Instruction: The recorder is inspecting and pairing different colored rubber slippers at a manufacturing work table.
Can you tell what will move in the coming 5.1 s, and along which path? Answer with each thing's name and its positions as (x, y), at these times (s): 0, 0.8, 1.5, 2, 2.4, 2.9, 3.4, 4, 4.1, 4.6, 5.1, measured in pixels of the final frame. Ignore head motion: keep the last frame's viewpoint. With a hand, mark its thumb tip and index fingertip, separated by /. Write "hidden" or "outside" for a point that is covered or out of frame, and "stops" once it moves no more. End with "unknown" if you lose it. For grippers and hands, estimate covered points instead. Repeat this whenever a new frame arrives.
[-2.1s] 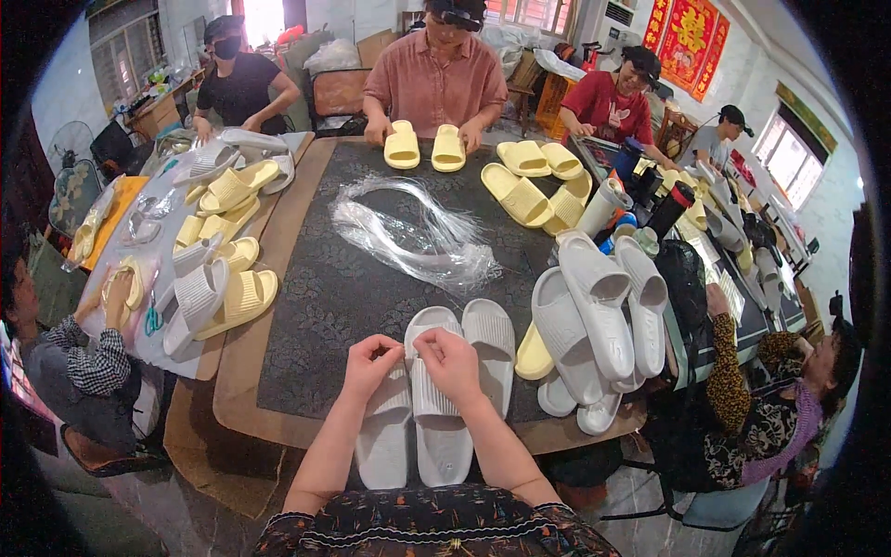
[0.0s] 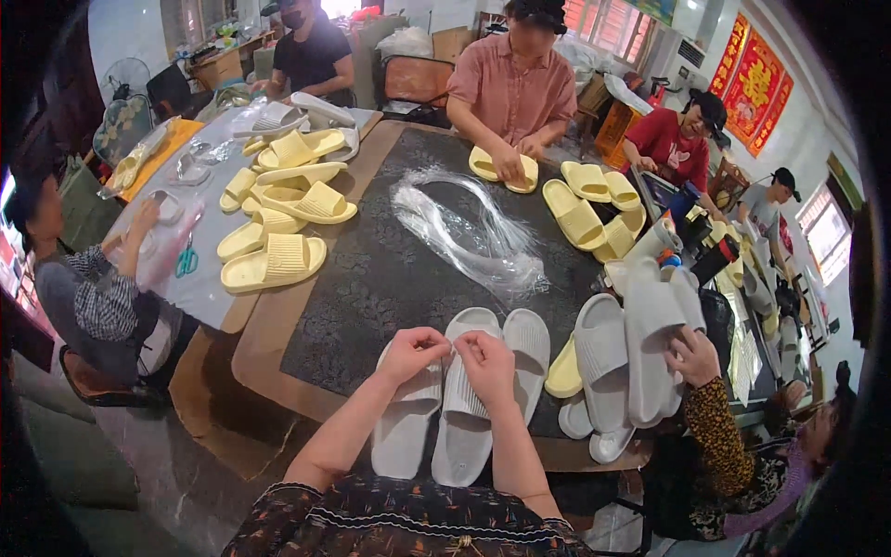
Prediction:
pair of gray slippers: (450, 401) (450, 401) (448, 388) (447, 390) (450, 387) (451, 386) (441, 386) (590, 376) (623, 362) (656, 355) (656, 357)
pair of yellow slippers: (270, 256) (270, 256) (270, 256) (270, 256) (270, 256) (288, 243) (309, 274) (322, 297) (341, 323) (407, 363) (452, 378)
left hand: (446, 349)/(445, 348) (413, 319)/(415, 321) (418, 326)/(420, 330) (420, 337)/(424, 336) (278, 271)/(259, 244) (277, 250)/(278, 228) (303, 277)/(287, 275) (316, 295)/(309, 296) (336, 321)/(328, 321) (402, 361)/(398, 362) (405, 366)/(414, 356)
right hand: (462, 342)/(466, 340) (443, 410)/(449, 409) (415, 404)/(444, 393) (430, 410)/(445, 408) (435, 406)/(450, 409) (433, 410)/(448, 410) (423, 411)/(440, 410) (594, 399)/(605, 389) (640, 379)/(646, 381) (663, 359)/(683, 352) (490, 380)/(501, 360)

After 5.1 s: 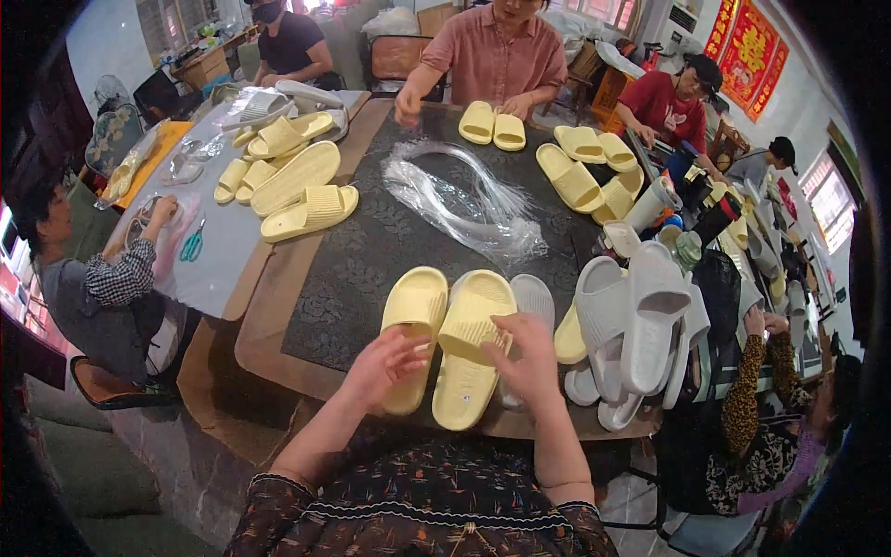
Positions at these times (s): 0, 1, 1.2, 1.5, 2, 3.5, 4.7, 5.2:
pair of yellow slippers: (450, 344) (450, 365) stops
left hand: (405, 336)/(414, 326) (436, 301)/(439, 304) stops
right hand: (490, 345)/(500, 324) (459, 317)/(476, 310) (433, 308)/(444, 292) (442, 309)/(445, 303) (448, 305)/(451, 301) (455, 303)/(459, 300) (461, 300)/(465, 296) (452, 303)/(457, 299)

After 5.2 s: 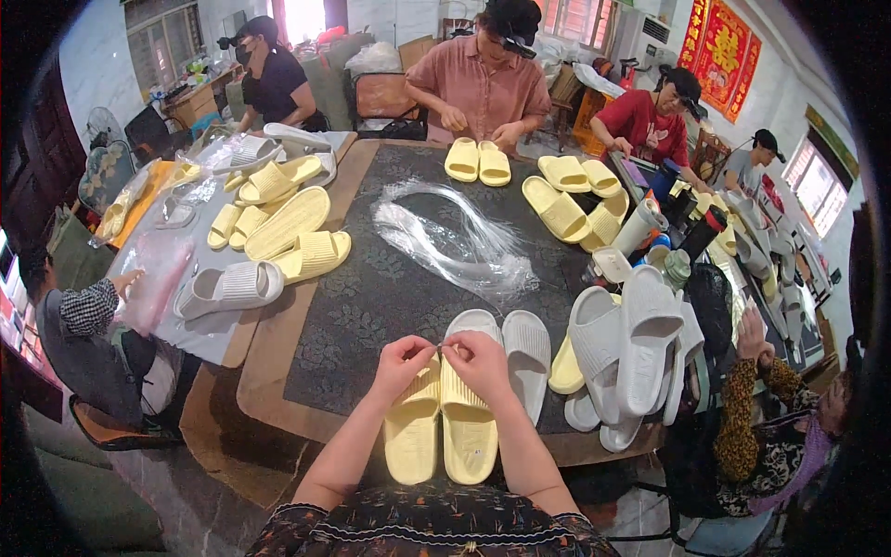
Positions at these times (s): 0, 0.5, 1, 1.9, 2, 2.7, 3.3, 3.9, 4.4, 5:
left hand: (432, 351)/(433, 350) (432, 352)/(433, 351) (432, 352)/(433, 352) (429, 353)/(432, 351) (430, 353)/(432, 351) (428, 351)/(430, 350) (428, 352)/(431, 350) (437, 350)/(437, 350) (335, 299)/(313, 283) (243, 283)/(247, 288)
right hand: (450, 347)/(454, 342) (455, 348)/(459, 344) (451, 349)/(456, 347) (449, 350)/(454, 347) (452, 348)/(457, 346) (455, 345)/(460, 342) (453, 346)/(457, 342) (467, 340)/(468, 336) (488, 406)/(493, 403) (427, 430)/(450, 420)

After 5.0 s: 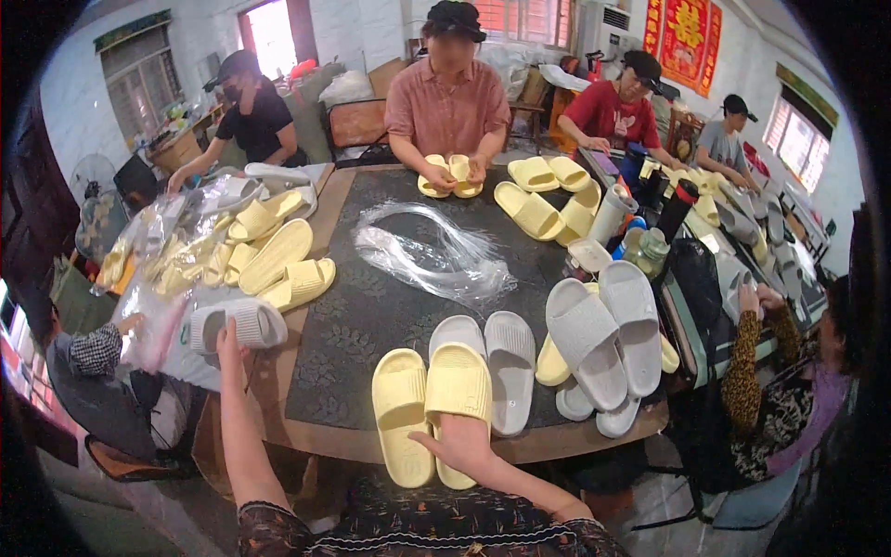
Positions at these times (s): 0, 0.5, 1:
pair of gray slippers: (237, 326) (306, 352) (343, 355)
left hand: (234, 318)/(238, 322) (292, 357)/(282, 368) (329, 365)/(318, 361)
right hand: (415, 433)/(437, 422) (422, 417)/(445, 413) (426, 413)/(439, 415)

